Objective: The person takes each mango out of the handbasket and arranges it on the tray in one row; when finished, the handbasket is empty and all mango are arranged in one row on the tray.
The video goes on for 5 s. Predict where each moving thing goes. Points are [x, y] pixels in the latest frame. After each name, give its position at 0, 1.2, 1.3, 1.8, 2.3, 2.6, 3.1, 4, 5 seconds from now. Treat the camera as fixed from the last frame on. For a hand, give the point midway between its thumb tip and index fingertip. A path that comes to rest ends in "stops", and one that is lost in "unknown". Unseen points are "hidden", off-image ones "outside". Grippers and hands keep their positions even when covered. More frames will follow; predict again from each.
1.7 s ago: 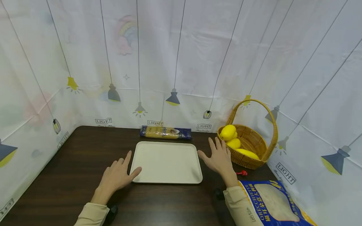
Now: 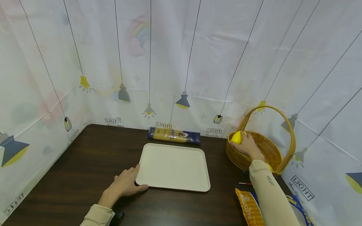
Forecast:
yellow mango: [238, 139] [211, 134] [205, 136] [179, 142] [163, 147] [157, 149] [152, 149] [146, 150] [147, 151]
right hand: [241, 136] [214, 133] [208, 135] [183, 142] [167, 147] [161, 149] [156, 149] [151, 149] [164, 144]

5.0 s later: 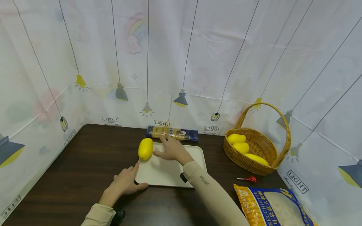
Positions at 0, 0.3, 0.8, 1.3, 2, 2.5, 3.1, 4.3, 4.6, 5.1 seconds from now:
right hand: [163, 142] [174, 138] [196, 132] [216, 132] [236, 135] [243, 139] [244, 141] [243, 142] [244, 141] [247, 136]

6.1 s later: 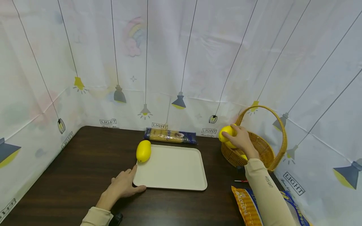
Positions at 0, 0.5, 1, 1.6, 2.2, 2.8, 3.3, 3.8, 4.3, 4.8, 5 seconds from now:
yellow mango: [227, 134] [211, 134] [194, 136] [173, 142] [162, 150] [159, 152] stops
right hand: [232, 128] [215, 128] [198, 131] [177, 138] [166, 145] [162, 147] [161, 147] [163, 145] [173, 142] [188, 139] [195, 137]

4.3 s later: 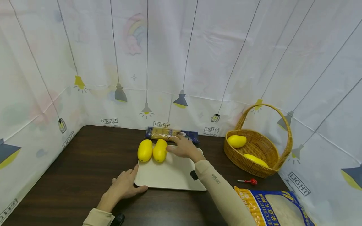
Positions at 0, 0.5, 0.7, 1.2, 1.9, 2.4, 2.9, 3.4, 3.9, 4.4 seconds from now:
yellow mango: [256, 161] [256, 161] [256, 161] [256, 161] [256, 161] [256, 161] [252, 155] [252, 154] [251, 152] [250, 146]
right hand: [175, 141] [190, 138] [197, 137] [218, 134] [240, 141] [251, 145] [253, 147] [254, 148] [255, 149] [254, 143]

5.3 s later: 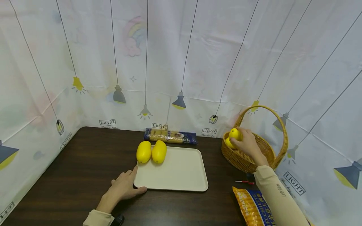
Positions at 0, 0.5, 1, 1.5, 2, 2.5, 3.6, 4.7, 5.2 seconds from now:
yellow mango: [236, 136] [224, 133] [206, 137] [184, 145] [179, 150] [178, 153] [174, 154] stops
right hand: [238, 132] [227, 130] [208, 134] [187, 144] [179, 149] [182, 152] [177, 154] [182, 150] [199, 140]

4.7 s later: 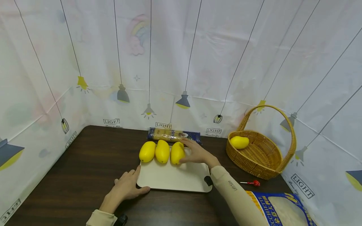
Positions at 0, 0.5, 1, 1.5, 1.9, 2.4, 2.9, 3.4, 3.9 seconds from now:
right hand: [186, 150] [203, 140] [224, 135] [238, 136] [241, 137] [243, 138] [241, 138] [239, 140] [243, 141]

